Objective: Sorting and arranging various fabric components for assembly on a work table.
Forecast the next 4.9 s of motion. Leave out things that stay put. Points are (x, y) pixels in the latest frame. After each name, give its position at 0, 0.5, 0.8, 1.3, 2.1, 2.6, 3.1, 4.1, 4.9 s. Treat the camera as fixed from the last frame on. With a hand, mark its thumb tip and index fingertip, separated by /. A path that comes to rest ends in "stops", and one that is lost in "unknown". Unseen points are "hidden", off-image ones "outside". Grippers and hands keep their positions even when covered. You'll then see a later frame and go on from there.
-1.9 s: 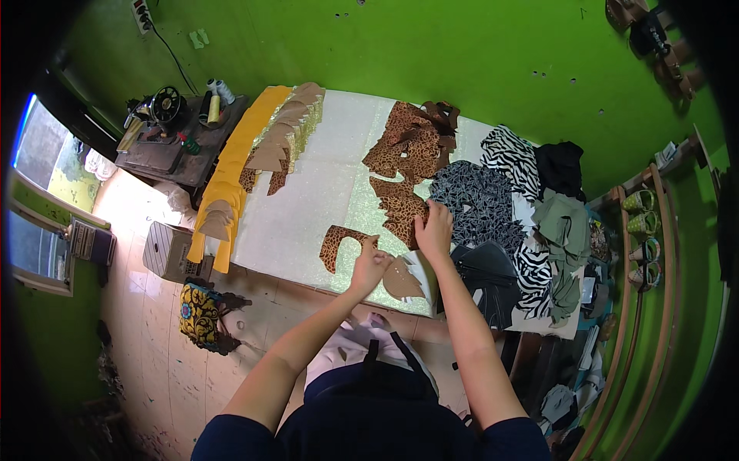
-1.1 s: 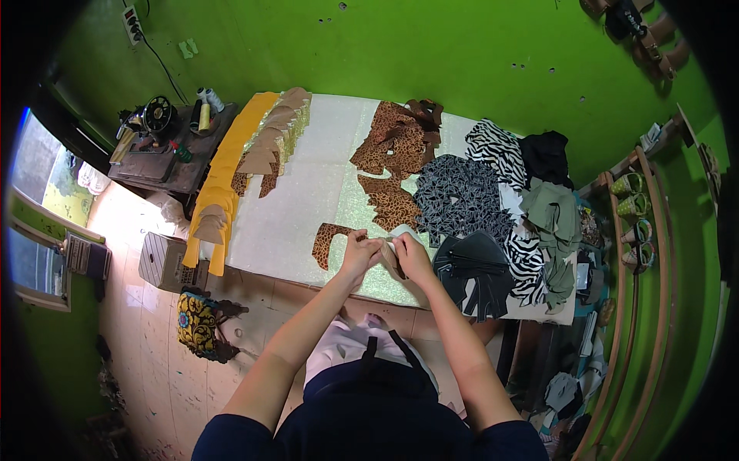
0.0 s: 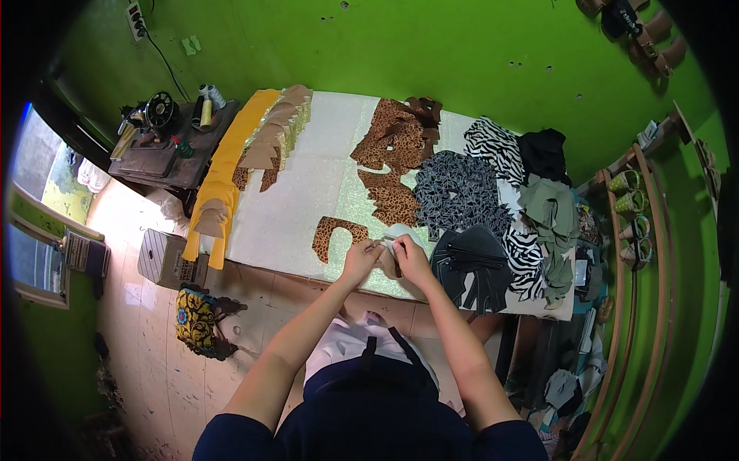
tan half-moon patch: (386, 258) (388, 263) (391, 265) (393, 244) (395, 247) (398, 241) (390, 224) (341, 217) (343, 224)
stack of tan half-moon patches with white backing: (390, 258) (392, 263) (395, 268) (390, 261) (393, 262) (400, 265) (404, 266) (402, 260) (402, 260)
left hand: (383, 246)/(382, 248) (387, 255)/(379, 254) (385, 254)/(379, 255) (386, 264)/(384, 248) (388, 281)/(395, 265) (387, 281)/(395, 263) (387, 281)/(395, 265) (334, 227)/(331, 231) (340, 235)/(331, 236)
right hand: (394, 245)/(396, 244) (390, 249)/(389, 245) (390, 251)/(389, 244) (393, 258)/(398, 255) (403, 255)/(410, 253) (407, 243)/(414, 239) (402, 218)/(407, 216) (361, 222)/(364, 220) (365, 238)/(371, 233)

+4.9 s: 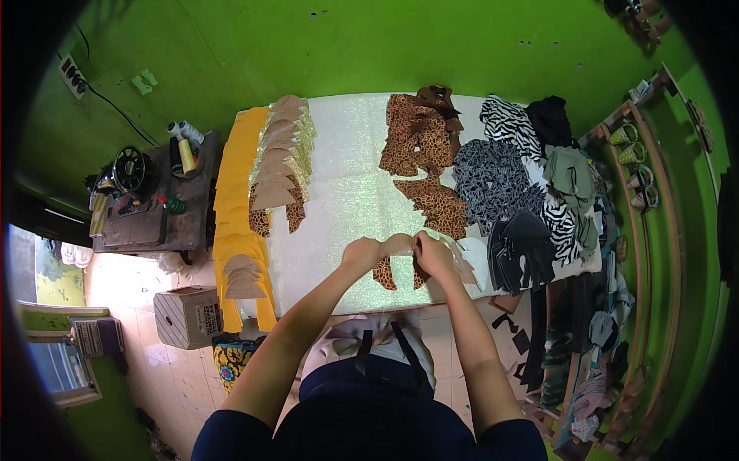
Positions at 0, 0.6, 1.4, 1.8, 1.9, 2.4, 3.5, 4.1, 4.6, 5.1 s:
leopard-print U-shaped fabric piece: (400, 262) (400, 262) (399, 259) (323, 243) (304, 234) (275, 218) (275, 224) stops
tan half-moon patch: (398, 244) (397, 244) (400, 246) (318, 226) (300, 219) (272, 202) (269, 208) stops
leopard-print U-shaped fabric piece: hidden hidden hidden hidden hidden hidden (416, 131) (396, 206) (402, 267) (395, 268)
left hand: (389, 253)/(377, 254) (386, 255)/(367, 255) (379, 252)/(377, 247) (306, 232)/(296, 227) (289, 227)/(280, 223) (257, 218)/(251, 210) (394, 133)/(394, 126) (371, 188)/(367, 182) (376, 248)/(372, 235) (432, 268)/(426, 263)
right hand: (415, 248)/(418, 240) (393, 272)/(399, 246) (411, 248)/(412, 233) (346, 223)/(347, 219) (328, 216)/(329, 211) (303, 200)/(305, 194) (427, 129)/(420, 123) (413, 188)/(410, 178) (425, 247)/(426, 234) (465, 248)/(462, 244)

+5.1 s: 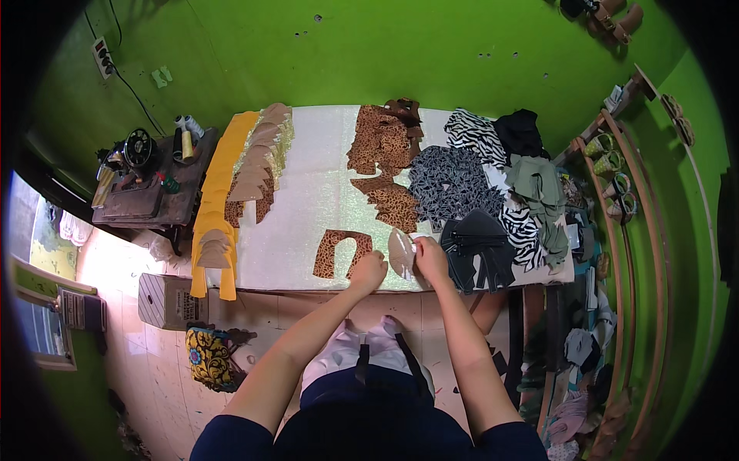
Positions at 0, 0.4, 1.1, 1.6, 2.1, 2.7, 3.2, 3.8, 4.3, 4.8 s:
tan half-moon patch: (401, 251) (403, 247) (412, 237) (424, 214) (382, 236) (346, 233) (350, 237) (349, 238) (350, 238) (333, 232)
left hand: (386, 262)/(382, 258) (399, 260)/(395, 257) (381, 256)/(378, 254) (383, 260)/(379, 257) (383, 244)/(377, 231) (337, 240)/(330, 238) (338, 244)/(336, 240) (337, 241)/(332, 234) (339, 244)/(338, 233) (333, 241)/(330, 236)
right hand: (420, 245)/(417, 242) (405, 259)/(405, 248) (421, 237)/(423, 236) (434, 212)/(435, 213) (378, 234)/(376, 226) (364, 240)/(369, 241) (368, 248)/(374, 251) (330, 260)/(338, 238) (357, 254)/(367, 232) (339, 237)/(340, 231)

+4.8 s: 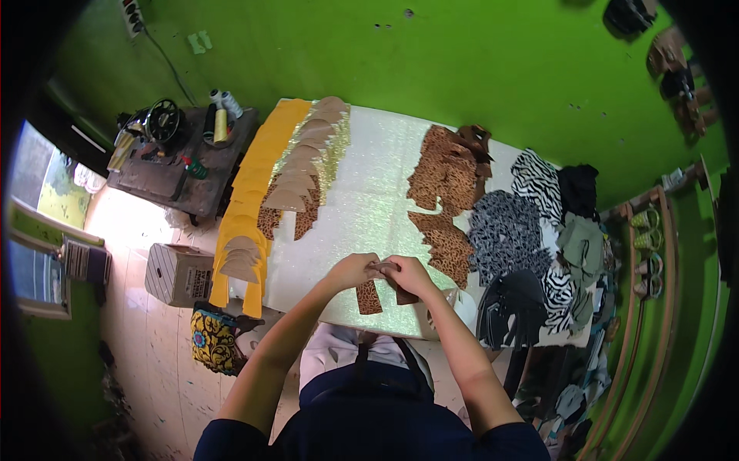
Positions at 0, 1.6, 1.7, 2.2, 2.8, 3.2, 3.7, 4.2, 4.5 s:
leopard-print U-shaped fabric piece: (383, 284) (290, 211) (293, 211) (285, 222) stops
tan half-moon patch: (382, 269) (293, 193) (296, 191) (286, 207) stops
leopard-print U-shaped fabric piece: hidden hidden hidden (438, 203) (440, 203) (394, 278) (393, 304) stops
left hand: (377, 272)/(374, 265) (294, 232)/(295, 209) (302, 226)/(305, 207) (422, 198)/(425, 189) (424, 197)/(419, 195) (376, 260)/(375, 257) (372, 277)/(371, 267) (430, 321)/(441, 302) (430, 316)/(436, 306)
right hand: (385, 270)/(386, 263) (292, 232)/(307, 209) (303, 228)/(317, 207) (444, 203)/(451, 193) (445, 211)/(447, 203) (417, 261)/(418, 249) (447, 282)/(449, 267) (459, 307)/(456, 300) (452, 316)/(448, 311)

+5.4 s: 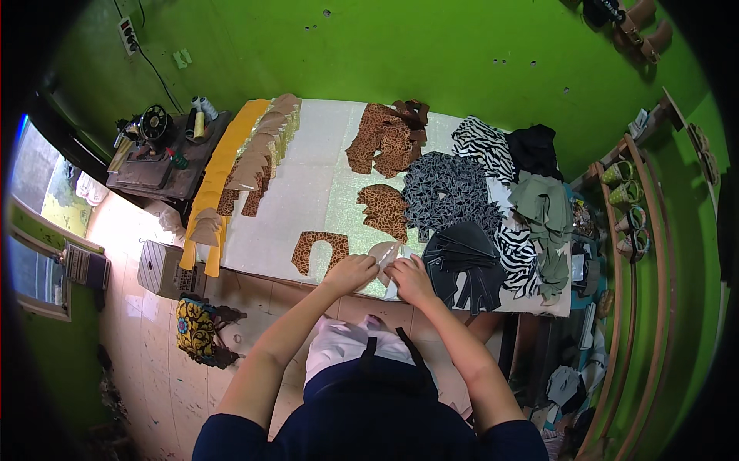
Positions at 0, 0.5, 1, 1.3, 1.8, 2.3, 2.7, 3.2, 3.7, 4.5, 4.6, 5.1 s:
tan half-moon patch: (383, 254) (384, 254) (386, 254) (387, 253) (381, 242) (379, 238) (364, 210) (358, 235) (327, 238) stops
left hand: (371, 275)/(371, 268) (376, 273)/(371, 269) (378, 260)/(373, 259) (381, 254)/(376, 254) (375, 234)/(371, 235) (371, 225)/(369, 225) (354, 204)/(352, 202) (345, 230)/(346, 229) (314, 239)/(316, 236) (317, 242)/(315, 241) stops
right hand: (398, 277)/(388, 271) (396, 283)/(388, 273) (395, 285)/(387, 274) (394, 284)/(386, 273) (394, 283)/(384, 272) (396, 281)/(385, 271) (393, 279)/(385, 273) (366, 227)/(360, 236) (341, 228)/(346, 223) (347, 243)/(350, 241) stops

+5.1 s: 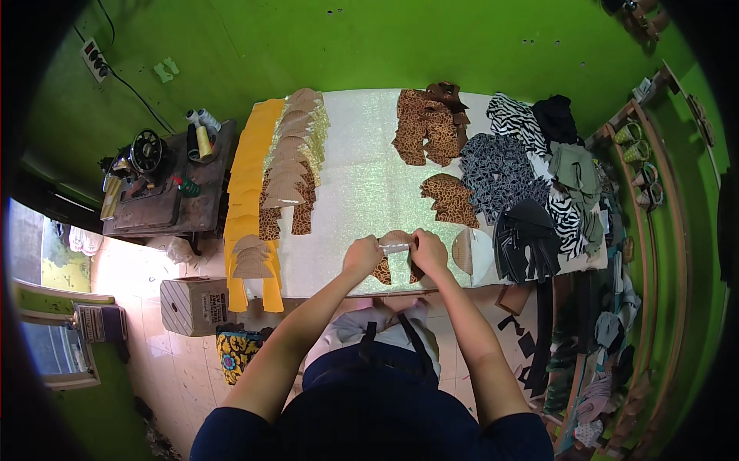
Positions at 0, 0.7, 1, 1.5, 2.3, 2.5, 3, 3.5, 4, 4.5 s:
leopard-print U-shaped fabric piece: (397, 257) (397, 257) (397, 257) (397, 256) (280, 218) (279, 218) (285, 205) (283, 218) stops
tan half-moon patch: (395, 241) (395, 241) (394, 241) (396, 245) (283, 206) (282, 204) (286, 189) (281, 200) stops
left hand: (380, 248)/(374, 248) (380, 251)/(370, 242) (378, 250)/(375, 233) (375, 251)/(375, 243) (274, 216)/(266, 207) (273, 214)/(268, 201) (295, 228)/(292, 206) (367, 178)/(364, 177) (416, 137)/(416, 122) (416, 131)/(416, 120)
right hand: (411, 245)/(415, 239) (405, 265)/(411, 240) (407, 265)/(415, 239) (410, 248)/(411, 237) (306, 207)/(310, 191) (307, 209)/(307, 193) (297, 228)/(299, 207) (387, 168)/(392, 174) (437, 133)/(444, 124) (432, 127)/(435, 124)

